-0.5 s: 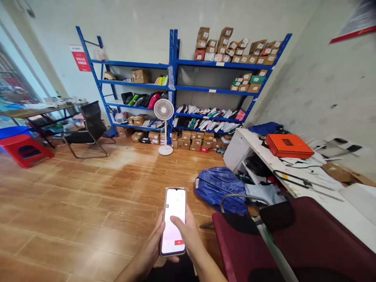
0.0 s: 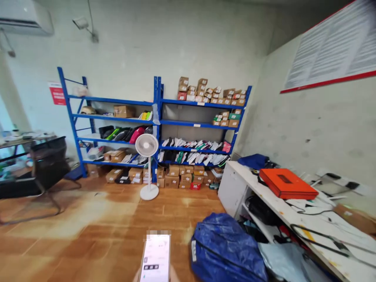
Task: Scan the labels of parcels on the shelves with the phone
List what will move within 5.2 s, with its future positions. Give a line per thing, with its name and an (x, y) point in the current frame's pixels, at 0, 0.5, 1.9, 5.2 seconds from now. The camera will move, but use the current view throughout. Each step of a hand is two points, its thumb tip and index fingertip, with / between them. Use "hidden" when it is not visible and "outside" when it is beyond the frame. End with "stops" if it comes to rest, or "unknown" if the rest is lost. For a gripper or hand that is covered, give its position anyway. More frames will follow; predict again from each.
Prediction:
smartphone: (156, 259) hidden (152, 197) hidden

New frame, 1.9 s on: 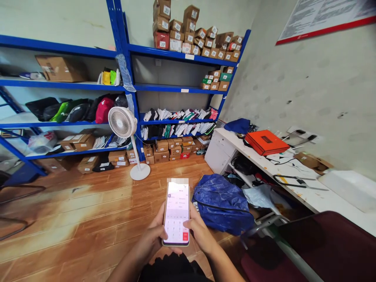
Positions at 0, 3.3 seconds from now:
left hand: (168, 236)/(170, 197) (165, 114)/(164, 115)

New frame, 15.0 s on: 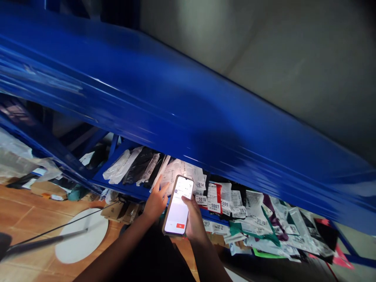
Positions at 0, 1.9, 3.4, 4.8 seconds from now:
smartphone: (179, 205) (173, 207) (189, 196) (187, 198)
right hand: (182, 195)/(183, 189) (180, 204)/(181, 194) (197, 205)/(193, 185) (190, 216)/(192, 187)

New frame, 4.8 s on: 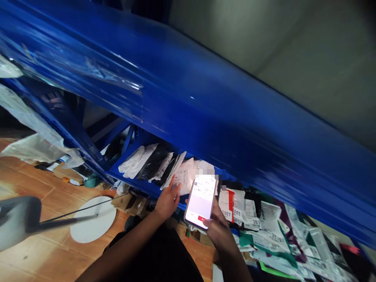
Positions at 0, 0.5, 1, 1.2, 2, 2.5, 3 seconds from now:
smartphone: (200, 201) (204, 201) (212, 206) (214, 210) (205, 210) (180, 193) (173, 178)
grey-white plastic mailer: (175, 168) (176, 172) (184, 175) (189, 176) (189, 177) (182, 161) hidden
left hand: (177, 194)/(181, 184) (172, 192)/(178, 177) (178, 195)/(185, 185) (179, 189)/(182, 180) (175, 190)/(177, 180) (174, 185)/(174, 175) (174, 187)/(175, 176)
right hand: (203, 221)/(206, 191) (204, 222)/(207, 192) (210, 228)/(216, 197) (214, 230)/(218, 200) (213, 229)/(207, 195) (188, 191)/(185, 184) (174, 177)/(178, 171)

